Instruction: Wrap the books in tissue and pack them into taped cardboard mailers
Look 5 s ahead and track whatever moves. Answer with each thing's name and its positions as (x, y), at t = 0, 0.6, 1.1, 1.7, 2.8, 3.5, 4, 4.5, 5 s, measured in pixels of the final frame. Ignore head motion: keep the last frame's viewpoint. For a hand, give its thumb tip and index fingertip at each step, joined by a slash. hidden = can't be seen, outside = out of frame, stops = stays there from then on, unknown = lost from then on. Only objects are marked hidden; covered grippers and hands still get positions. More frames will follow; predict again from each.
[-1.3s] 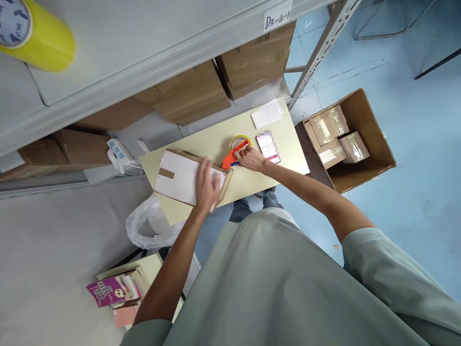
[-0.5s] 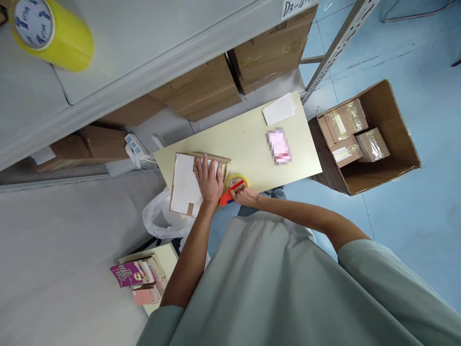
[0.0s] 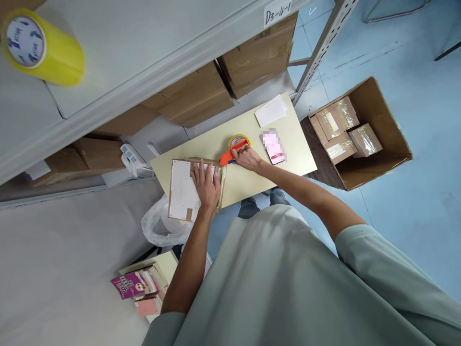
flat cardboard mailer with white panel: (193, 190) (194, 191) (196, 184) (198, 182) (184, 189) (186, 204) (186, 204) (177, 200) (172, 203)
orange and blue tape dispenser: (235, 151) (239, 165) (241, 186) (239, 143) (226, 150) outside (123, 13) stops
left hand: (217, 173)/(214, 164) (195, 160)/(189, 156) (222, 172)/(218, 162) (227, 174)/(225, 164) (225, 174)/(223, 162) (71, 79)/outside (126, 154)/(118, 137) (162, 161)/(168, 163) (167, 194)/(176, 189)
right hand: (236, 157)/(236, 152) (243, 171)/(239, 166) (247, 188)/(242, 188) (243, 149)/(241, 145) (226, 159)/(226, 158) (84, 27)/outside (155, 83)/(156, 45) (225, 172)/(222, 175) (229, 187)/(234, 181)

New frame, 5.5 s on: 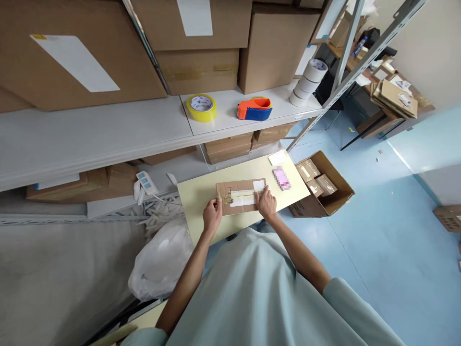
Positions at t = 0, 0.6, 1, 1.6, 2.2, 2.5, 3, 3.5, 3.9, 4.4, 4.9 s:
flat cardboard mailer with white panel: (241, 196) (245, 198) (253, 194) (277, 195) (349, 188) (359, 190) (358, 191) (338, 192) (331, 194) (330, 193) (339, 186)
left hand: (221, 198)/(221, 201) (223, 197)/(224, 200) (233, 216)/(233, 206) (254, 202)/(245, 192) (337, 192)/(324, 189) (361, 191)/(350, 193) (363, 194)/(354, 196) (346, 196)/(343, 196) (336, 196)/(332, 197) (332, 189)/(329, 193) (333, 169)/(327, 174)
right hand: (256, 191)/(266, 186) (266, 192)/(264, 202) (271, 206)/(271, 207) (297, 200)/(290, 199) (366, 188)/(360, 189) (376, 188)/(371, 188) (373, 186)/(369, 185) (346, 188)/(345, 187) (337, 188)/(337, 188) (337, 189)/(338, 188) (327, 179)/(325, 178)

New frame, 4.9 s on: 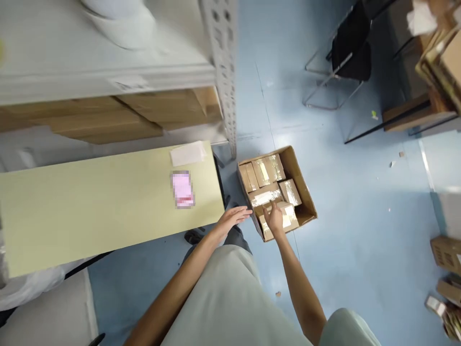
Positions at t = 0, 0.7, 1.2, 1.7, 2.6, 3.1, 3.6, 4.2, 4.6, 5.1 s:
flat cardboard mailer with white panel: (278, 220) (264, 238) stops
left hand: (248, 209)/(250, 208) outside outside outside outside outside unknown
right hand: (265, 206)/(268, 200) (37, 308)/(88, 262) outside outside outside outside outside outside outside outside

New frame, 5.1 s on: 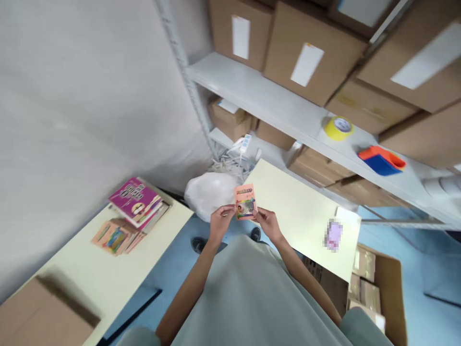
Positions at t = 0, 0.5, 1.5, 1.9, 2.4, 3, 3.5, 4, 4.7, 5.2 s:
small salmon-pink book: (246, 202) (294, 199) (295, 198) (298, 194) (309, 196) (301, 199) (304, 208) (299, 203) (297, 207) (307, 206)
left hand: (237, 207)/(235, 209) (299, 205)/(291, 205) (302, 202)/(295, 201) (308, 202)/(301, 197) (322, 215)/(321, 207) (312, 204)/(302, 197) (306, 207)/(307, 208) (302, 206)/(301, 203) (313, 203)/(300, 209) (325, 224)/(326, 222)
right hand: (253, 212)/(248, 216) (317, 214)/(303, 209) (328, 205)/(309, 203) (330, 202)/(315, 196) (332, 207)/(314, 211) (337, 211)/(325, 206) (340, 217)/(333, 215) (334, 211)/(326, 206) (336, 210)/(325, 221) (317, 212)/(307, 210)

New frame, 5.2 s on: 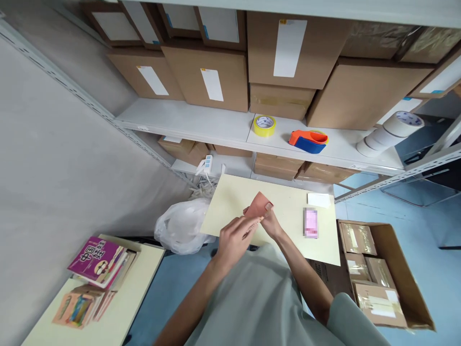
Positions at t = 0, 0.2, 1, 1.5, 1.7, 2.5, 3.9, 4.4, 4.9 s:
small salmon-pink book: (258, 208) (260, 209) (229, 211) (241, 230) (234, 206) (226, 191) stops
white tissue sheet: hidden hidden hidden hidden hidden hidden (189, 225) (173, 216) (161, 204)
left hand: (255, 224)/(260, 220) (259, 228)/(265, 225) (233, 212)/(235, 205) (235, 234)/(235, 231) (226, 216)/(228, 212) (221, 235)/(222, 228) (182, 234)/(182, 236) (164, 221)/(173, 220) (148, 202)/(154, 199)
right hand: (250, 213)/(248, 213) (253, 214)/(248, 212) (234, 226)/(228, 226) (244, 230)/(248, 230) (239, 213)/(241, 213) (242, 234)/(244, 233) (194, 232)/(199, 234) (180, 223)/(183, 211) (171, 205)/(175, 207)

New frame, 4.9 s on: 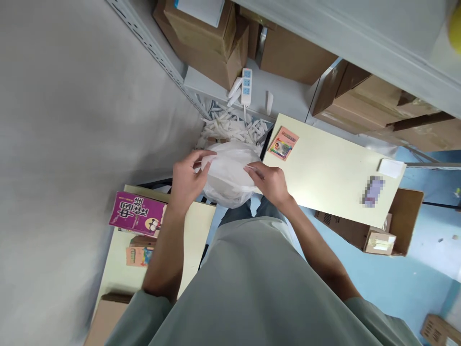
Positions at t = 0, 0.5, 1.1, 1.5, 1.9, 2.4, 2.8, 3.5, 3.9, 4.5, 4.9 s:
white tissue sheet: (229, 165) (285, 175) (346, 183) (340, 185) (326, 182) (310, 179) (311, 177) (312, 175) (315, 176) (308, 175) (305, 175)
left hand: (210, 162)/(216, 156) (271, 157)/(276, 151) (311, 164)/(313, 162) (314, 165)/(309, 164) (290, 164)/(286, 160) unknown
right hand: (247, 169)/(245, 170) (305, 172)/(302, 160) (391, 181)/(382, 186) (380, 183)/(372, 192) (367, 183)/(362, 193) (361, 183)/(360, 191) (359, 183)/(359, 186) (328, 183)/(335, 173) (327, 182)/(337, 172) (313, 178)/(321, 166) (311, 177)/(322, 165)

